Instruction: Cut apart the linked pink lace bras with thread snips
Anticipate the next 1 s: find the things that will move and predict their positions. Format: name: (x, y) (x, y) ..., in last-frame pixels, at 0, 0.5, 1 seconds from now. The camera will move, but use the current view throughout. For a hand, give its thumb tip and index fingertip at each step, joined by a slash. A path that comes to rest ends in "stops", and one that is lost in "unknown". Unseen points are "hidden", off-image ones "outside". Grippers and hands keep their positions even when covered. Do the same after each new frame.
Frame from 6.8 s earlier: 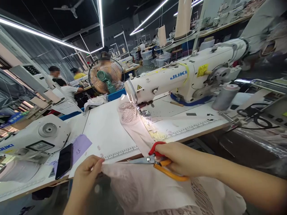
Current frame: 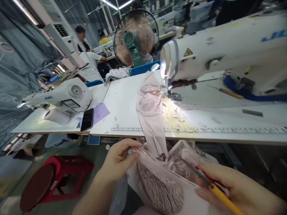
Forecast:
scissors with red and orange handles: hidden (236, 157) (213, 145)
pink lace bra: (166, 185) (192, 187) (192, 185)
left hand: (138, 153)/(141, 148) (186, 165)/(187, 136) (192, 166)/(185, 155)

